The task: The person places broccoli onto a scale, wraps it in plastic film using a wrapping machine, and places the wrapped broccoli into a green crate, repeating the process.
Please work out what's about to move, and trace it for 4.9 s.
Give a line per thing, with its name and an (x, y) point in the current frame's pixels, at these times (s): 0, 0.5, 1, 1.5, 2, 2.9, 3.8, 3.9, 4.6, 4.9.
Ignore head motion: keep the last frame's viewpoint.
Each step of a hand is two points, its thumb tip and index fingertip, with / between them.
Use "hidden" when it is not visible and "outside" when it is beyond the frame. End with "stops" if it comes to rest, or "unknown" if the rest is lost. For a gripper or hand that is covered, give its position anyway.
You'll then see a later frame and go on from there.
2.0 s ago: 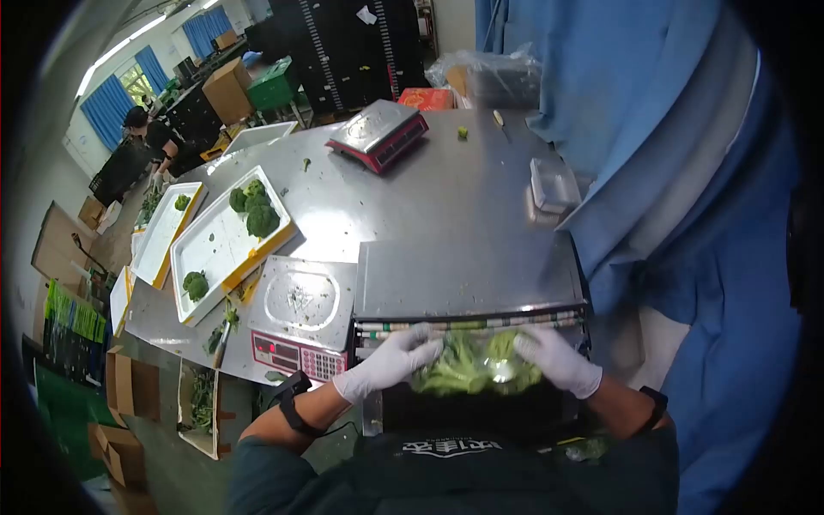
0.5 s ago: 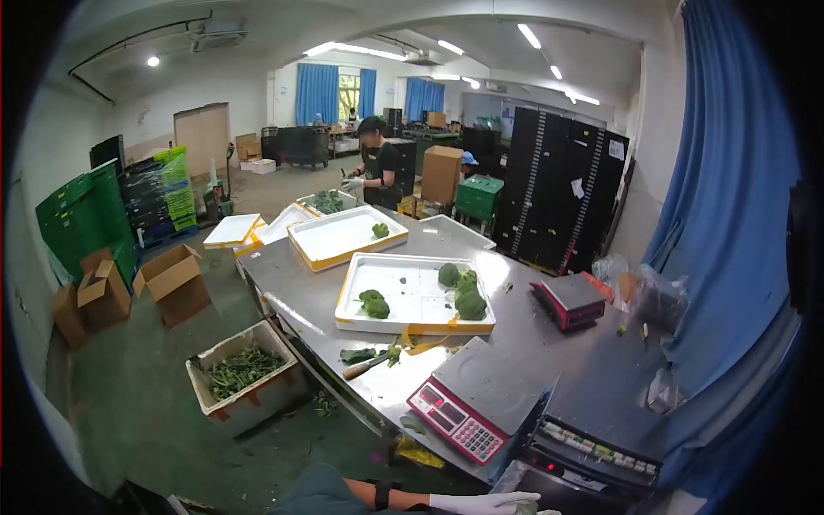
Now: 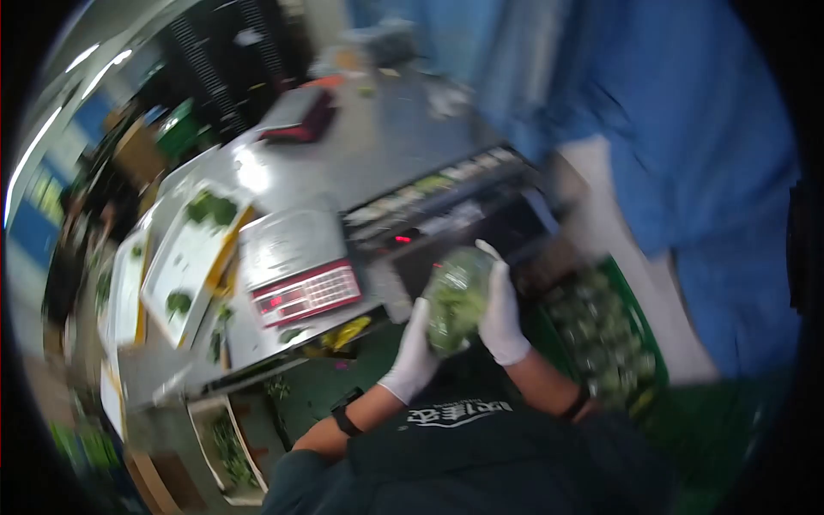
film-wrapped broccoli pack: (457, 300) (592, 349) (622, 377) (648, 385) (590, 286) hidden hidden hidden hidden hidden
large broccoli head: (223, 211) (223, 211) (223, 211) (223, 211) (223, 211) (224, 204) (281, 236) stops
small broccoli head: (180, 304) (180, 304) (180, 304) (180, 304) (180, 304) (180, 304) (183, 298) (187, 299) (246, 252) (246, 251)
left hand: (426, 303)/(451, 296) (581, 368)/(582, 331) (515, 360)/(507, 350) (510, 368)/(503, 359) (459, 351)/(450, 341) (232, 200)/(213, 205) (193, 294)/(177, 290) (195, 298)/(181, 293) (240, 253)/(226, 237) (225, 257)/(215, 244)
right hand: (502, 269)/(478, 253) (610, 353)/(602, 342) (629, 365)/(626, 382) (635, 388)/(645, 399) (618, 338)/(621, 336) (372, 246)/(370, 244) (288, 240)/(290, 212) (283, 241)/(285, 209) (284, 224)/(290, 201) (286, 211)/(301, 190)

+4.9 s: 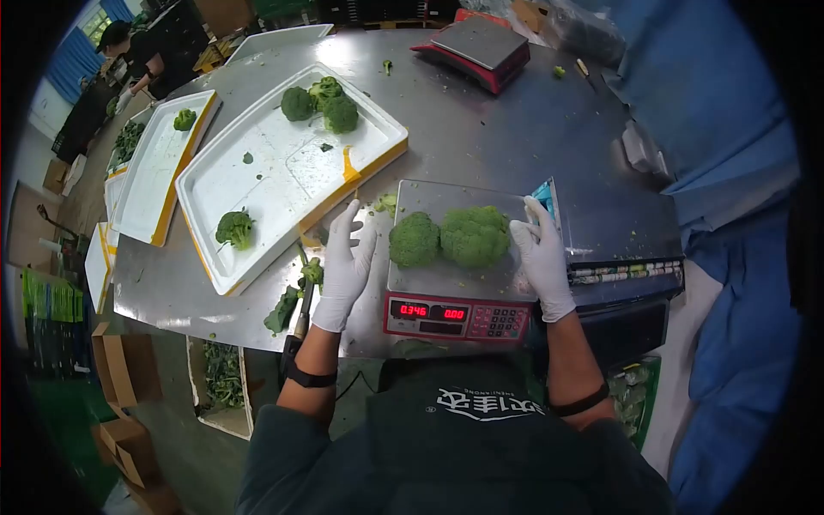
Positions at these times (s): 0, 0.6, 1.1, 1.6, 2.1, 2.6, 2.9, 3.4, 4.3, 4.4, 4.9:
large broccoli head: (475, 237) (512, 248) (635, 251) (499, 253) (506, 264) (501, 255) (588, 277) (662, 232) (655, 231) stops
small broccoli head: (415, 239) (447, 247) (601, 251) (451, 266) (451, 272) (451, 269) (530, 277) (640, 236) (629, 235) stops
clear plastic film sheet: hidden hidden hidden hidden hidden hidden hidden hidden (648, 281) (647, 279) (687, 270)
left hand: (372, 232)/(355, 200) (457, 275)/(440, 213) (603, 274)/(594, 218) (466, 284)/(440, 236) (402, 269)/(364, 236) (455, 296)/(431, 247) (542, 304)/(524, 256) (644, 252)/(633, 216) (581, 282)/(581, 278) (579, 281)/(578, 274) (632, 257)/(623, 268)
right hand: (511, 225)/(530, 199) (511, 278)/(545, 221) (632, 271)/(640, 224) (496, 270)/(515, 219) (546, 244)/(564, 207) (505, 268)/(521, 220) (587, 299)/(604, 246) (661, 242)/(671, 211) (688, 276)/(685, 271) (686, 275)/(683, 270) (731, 244)/(730, 246)

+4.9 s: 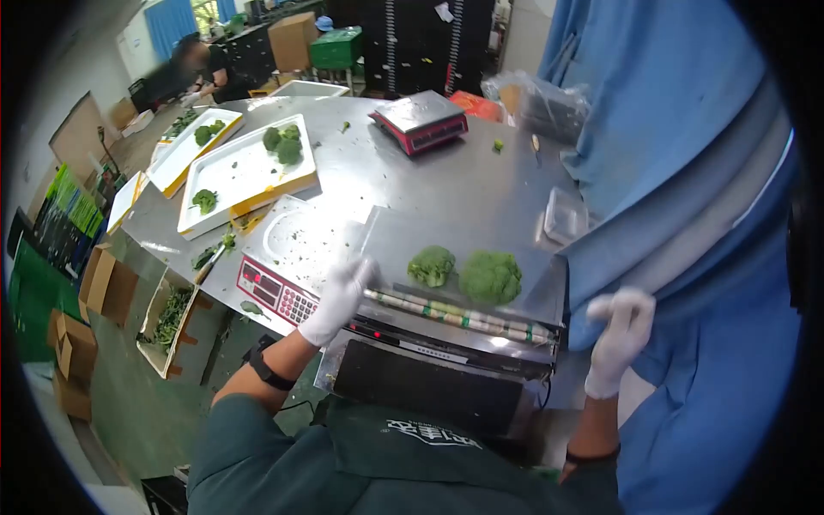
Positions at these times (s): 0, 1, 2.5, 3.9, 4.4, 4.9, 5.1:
large broccoli head: (489, 277) (483, 330) (438, 447) (470, 501) outside outside hidden
small broccoli head: (431, 267) (421, 336) (394, 417) (441, 496) outside outside hidden
clear plastic film sheet: (476, 305) (466, 326) (405, 426) (459, 503) outside outside hidden
left hand: (375, 260)/(377, 276) (428, 337)/(437, 316) (385, 386)/(359, 397) (413, 485)/(423, 477) (339, 432)/(339, 425) (350, 437)/(350, 429) (337, 440)/(341, 431)
right hand: (602, 292)/(601, 295) (491, 337)/(500, 304) (445, 406)/(445, 420) outside/(484, 501) outside outside outside

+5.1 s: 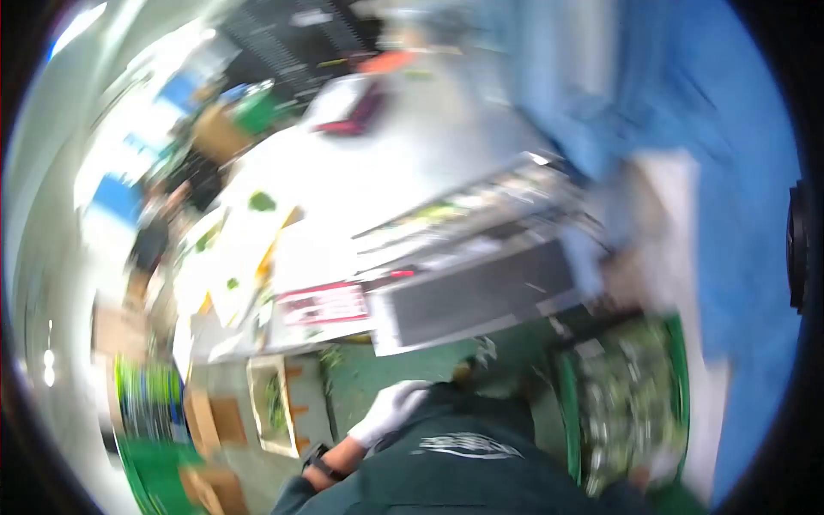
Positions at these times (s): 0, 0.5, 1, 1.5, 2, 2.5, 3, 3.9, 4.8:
round dark broccoli head: hidden (240, 208) (240, 208) (246, 203) (245, 216) (249, 213) (238, 223) (277, 254) (279, 254)
medium broccoli head: hidden (265, 205) (265, 205) (265, 205) (265, 205) (259, 207) (249, 214) (292, 245) (295, 244)
left hand: (422, 393)/(424, 383) (270, 284)/(272, 278) (270, 229)/(261, 224) (253, 202)/(240, 198) (251, 221)/(246, 212) (263, 217)/(252, 203) (252, 230)/(238, 204) (272, 240)/(275, 221) (283, 269)/(275, 240)
right hand: (677, 431)/(690, 437) (619, 319)/(632, 313) (528, 279)/(538, 271) (485, 359)/(503, 353) (387, 316)/(412, 309) (411, 322)/(432, 311) (413, 325)/(427, 311) (297, 273)/(294, 260) (290, 256)/(300, 228)

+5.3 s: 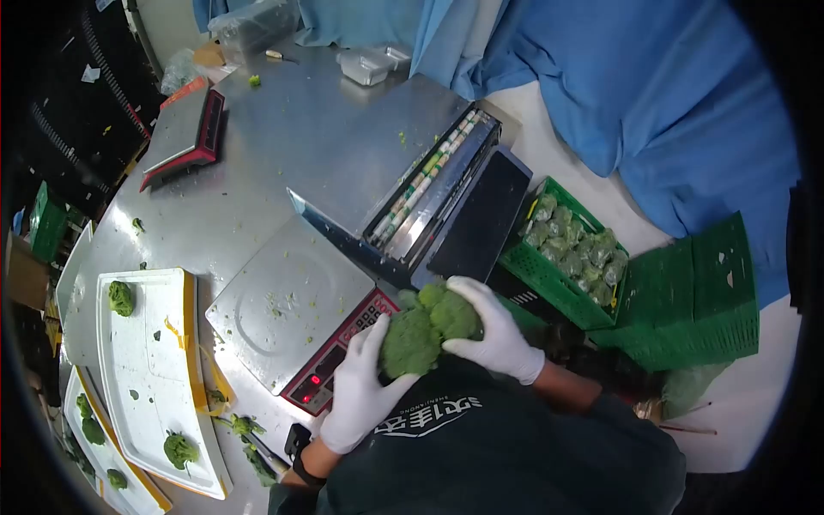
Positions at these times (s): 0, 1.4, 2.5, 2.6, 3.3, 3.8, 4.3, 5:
round dark broccoli head: (409, 342) (393, 152) (395, 150) (403, 147) (484, 244) (505, 232) (501, 264) (256, 342)
medium broccoli head: (452, 313) (407, 127) (410, 123) (420, 121) (504, 218) (519, 206) (502, 241) (258, 295)
clear plastic film sheet: hidden (427, 183) (392, 142) (400, 139) (493, 232) (511, 222) (501, 250) (256, 318)
left hand: (413, 373)/(384, 315) (381, 246)/(371, 239) (419, 160)/(388, 132) (421, 148)/(387, 130) (473, 249)/(484, 264) (474, 243)/(491, 252) (526, 269)/(480, 249) (242, 362)/(201, 375)
right hand: (446, 346)/(453, 283) (486, 116)/(477, 114) (430, 137)/(399, 102) (435, 116)/(404, 92) (498, 188)/(518, 214) (528, 163)/(537, 177) (499, 216)/(489, 220) (476, 282)/(465, 288)

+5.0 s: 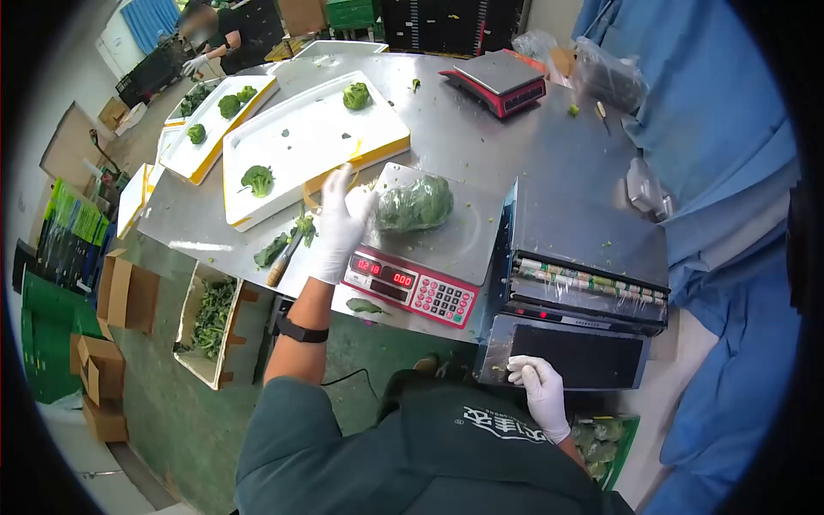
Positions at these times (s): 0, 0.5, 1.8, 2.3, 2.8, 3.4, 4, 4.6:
round dark broccoli head: (395, 210) (395, 210) (595, 457) (592, 474) hidden hidden hidden hidden
medium broccoli head: (431, 201) (431, 201) (586, 474) (594, 480) hidden hidden hidden hidden
small stemmed broccoli head: (257, 180) (257, 180) (257, 180) (257, 180) (257, 180) (259, 173) (334, 106) (372, 111)
light green broccoli head: (355, 95) (355, 95) (355, 95) (355, 95) (355, 95) (355, 95) (359, 94) (392, 104)
clear plastic film sheet: (413, 205) (413, 205) (590, 465) (593, 478) hidden hidden hidden hidden
left hand: (372, 196)/(347, 166) (381, 182)/(357, 150) (565, 464)/(590, 447) (550, 454)/(568, 442) (529, 403)/(535, 383) (273, 172)/(255, 162) (355, 106)/(350, 84) (376, 124)/(384, 98)
right hand: (523, 365)/(513, 361) (503, 366)/(496, 362) (601, 484)/(598, 472) (578, 487)/(573, 479) (589, 454)/(585, 443) (616, 383)/(614, 370) (557, 389)/(559, 376) (573, 377)/(571, 366)

